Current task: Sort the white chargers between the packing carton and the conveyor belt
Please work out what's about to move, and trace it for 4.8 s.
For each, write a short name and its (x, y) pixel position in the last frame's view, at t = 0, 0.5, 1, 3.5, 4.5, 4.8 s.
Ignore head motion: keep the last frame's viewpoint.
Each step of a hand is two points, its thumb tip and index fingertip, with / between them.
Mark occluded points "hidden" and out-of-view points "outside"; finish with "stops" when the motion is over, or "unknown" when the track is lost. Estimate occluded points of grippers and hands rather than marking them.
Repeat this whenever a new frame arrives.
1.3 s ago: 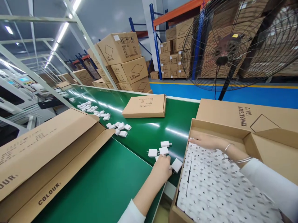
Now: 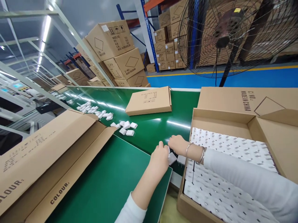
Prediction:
pair of white chargers: (168, 152) (172, 152) (205, 163) hidden hidden hidden
pair of white chargers: (179, 132) (200, 132) hidden hidden hidden hidden
pair of white chargers: hidden hidden (178, 150) (154, 142) (144, 156) (145, 160)
pair of white chargers: hidden hidden (188, 157) (170, 152) (156, 138) (153, 134)
left hand: (162, 159)/(166, 153) (177, 158)/(174, 150) (200, 150)/(209, 155) (150, 146)/(154, 141) (145, 158)/(145, 148) (148, 164)/(147, 152)
right hand: (172, 149)/(172, 148) (190, 136)/(186, 136) (228, 156)/(218, 158) (170, 157)/(167, 148) (147, 135)/(149, 131) (148, 134)/(149, 130)

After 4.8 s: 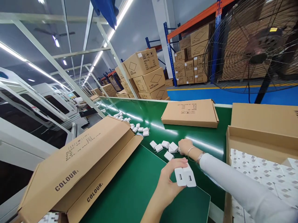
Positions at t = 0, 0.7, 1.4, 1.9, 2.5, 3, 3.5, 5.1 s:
pair of white chargers: (185, 177) outside outside hidden hidden hidden hidden hidden
pair of white chargers: (180, 149) hidden outside (271, 152) hidden hidden hidden hidden
pair of white chargers: hidden hidden hidden (183, 166) (183, 166) (192, 170) (188, 166) (195, 170)
pair of white chargers: hidden hidden hidden (202, 156) (202, 156) (202, 156) (204, 162) (216, 176)
left hand: (189, 181)/(188, 167) outside unknown

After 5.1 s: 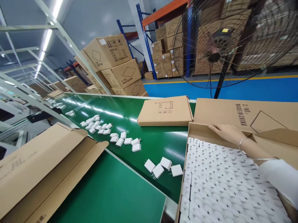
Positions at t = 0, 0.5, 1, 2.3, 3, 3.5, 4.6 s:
pair of white chargers: (154, 168) (154, 168) (154, 168) (155, 172) (182, 222) (250, 172) hidden
pair of white chargers: (176, 170) (176, 170) (176, 170) (173, 169) (222, 210) hidden hidden
right hand: (210, 126)/(212, 129) (208, 131)/(216, 137) (177, 155)/(181, 152) (167, 169)/(169, 163) (216, 197)/(205, 207) unknown

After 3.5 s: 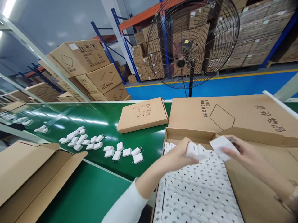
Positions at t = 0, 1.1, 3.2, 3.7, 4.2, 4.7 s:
pair of white chargers: hidden hidden (123, 195) (153, 197) (175, 140) (180, 142)
pair of white chargers: hidden hidden (137, 160) (172, 181) (188, 132) hidden

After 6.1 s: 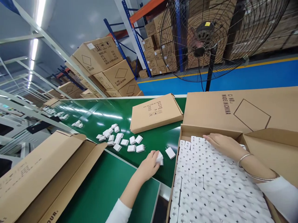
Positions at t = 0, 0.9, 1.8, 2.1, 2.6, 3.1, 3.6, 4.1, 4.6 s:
pair of white chargers: (159, 158) (184, 170) hidden hidden hidden hidden hidden hidden hidden
pair of white chargers: hidden hidden hidden hidden (154, 153) (147, 156) (146, 157) (160, 181) (202, 142)
pair of white chargers: (170, 152) (170, 152) (170, 152) (170, 152) (162, 148) (154, 144) (164, 144) (178, 178) (227, 135)
left hand: (157, 163)/(160, 153) (186, 174)/(186, 157) (189, 139)/(190, 140) (165, 129)/(174, 124) (152, 157)/(155, 151) (142, 160)/(148, 153) (147, 163)/(150, 153) (166, 188)/(164, 172) (210, 153)/(200, 134)
right hand: (204, 136)/(210, 145) (205, 136)/(209, 144) (205, 135)/(210, 143) (206, 135)/(209, 144) (163, 153)/(164, 148) (155, 145)/(152, 140) (162, 150)/(158, 143) (170, 184)/(168, 171) (226, 140)/(219, 127)

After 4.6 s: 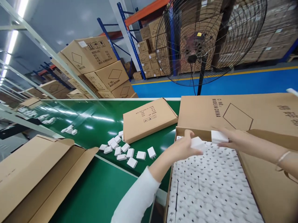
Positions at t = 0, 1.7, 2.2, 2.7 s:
flat closed cardboard box: (149, 120) (151, 115) (149, 108) (149, 108)
white charger: (151, 152) (151, 152) (151, 152) (166, 157)
left hand: (205, 155)/(195, 136) (135, 130)/(139, 133) (151, 128)/(152, 125) (152, 162)/(155, 154)
right hand: (219, 141)/(212, 129) (218, 137)/(212, 131) (219, 137)/(213, 131) (165, 151)/(169, 150)

